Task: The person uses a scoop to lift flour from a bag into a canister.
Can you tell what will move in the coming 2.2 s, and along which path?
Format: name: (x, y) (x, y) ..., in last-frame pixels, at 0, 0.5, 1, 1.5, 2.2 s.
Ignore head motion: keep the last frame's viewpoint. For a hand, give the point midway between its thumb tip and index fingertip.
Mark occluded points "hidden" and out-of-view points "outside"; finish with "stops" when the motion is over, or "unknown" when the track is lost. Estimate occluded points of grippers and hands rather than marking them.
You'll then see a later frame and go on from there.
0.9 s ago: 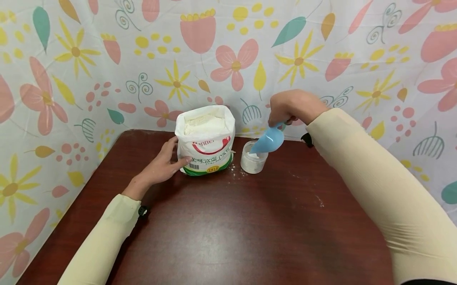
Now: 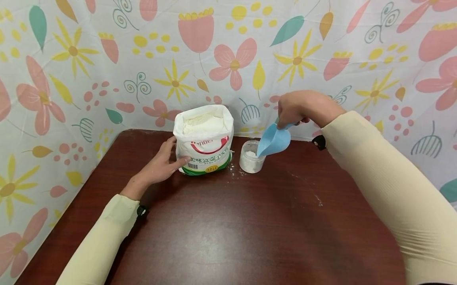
light blue plastic scoop: (275, 140) (273, 139) (272, 138) (273, 136) (265, 118)
right hand: (294, 124) (294, 128) (291, 131) (295, 127) (294, 109)

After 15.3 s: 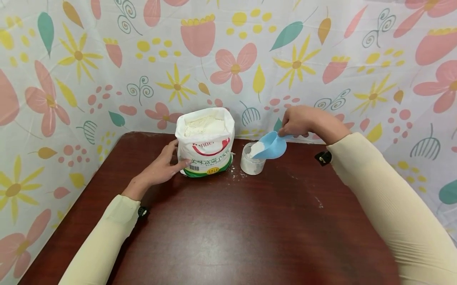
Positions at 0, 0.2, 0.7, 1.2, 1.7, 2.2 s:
right hand: (290, 137) (292, 135) (284, 125) (283, 121) (287, 120) (296, 126)

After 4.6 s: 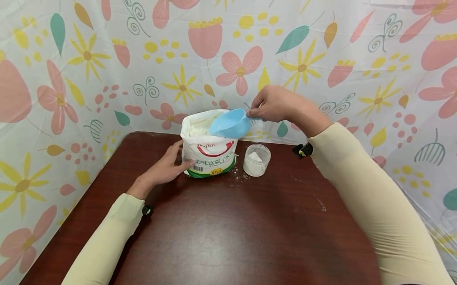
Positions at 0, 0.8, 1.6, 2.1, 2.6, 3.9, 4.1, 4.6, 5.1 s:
light blue plastic scoop: (233, 124) (230, 126) (221, 127) (218, 127) (216, 126) (216, 126) (216, 126) (218, 126) (222, 125)
right hand: (260, 118) (257, 116) (244, 120) (241, 121) (241, 122) (240, 126) (240, 126) (243, 123) (248, 122)

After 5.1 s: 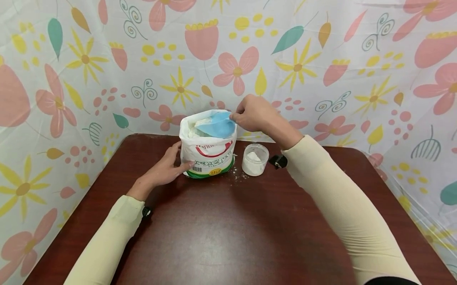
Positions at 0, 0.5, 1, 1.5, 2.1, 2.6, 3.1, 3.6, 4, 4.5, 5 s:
light blue plastic scoop: (220, 125) (227, 125) (234, 123) (248, 122) (265, 127) (275, 137) (277, 148) stops
right hand: (246, 121) (250, 120) (260, 121) (277, 120) (299, 128) (304, 137) (303, 146) (304, 148) (303, 148) (300, 146) (300, 143)

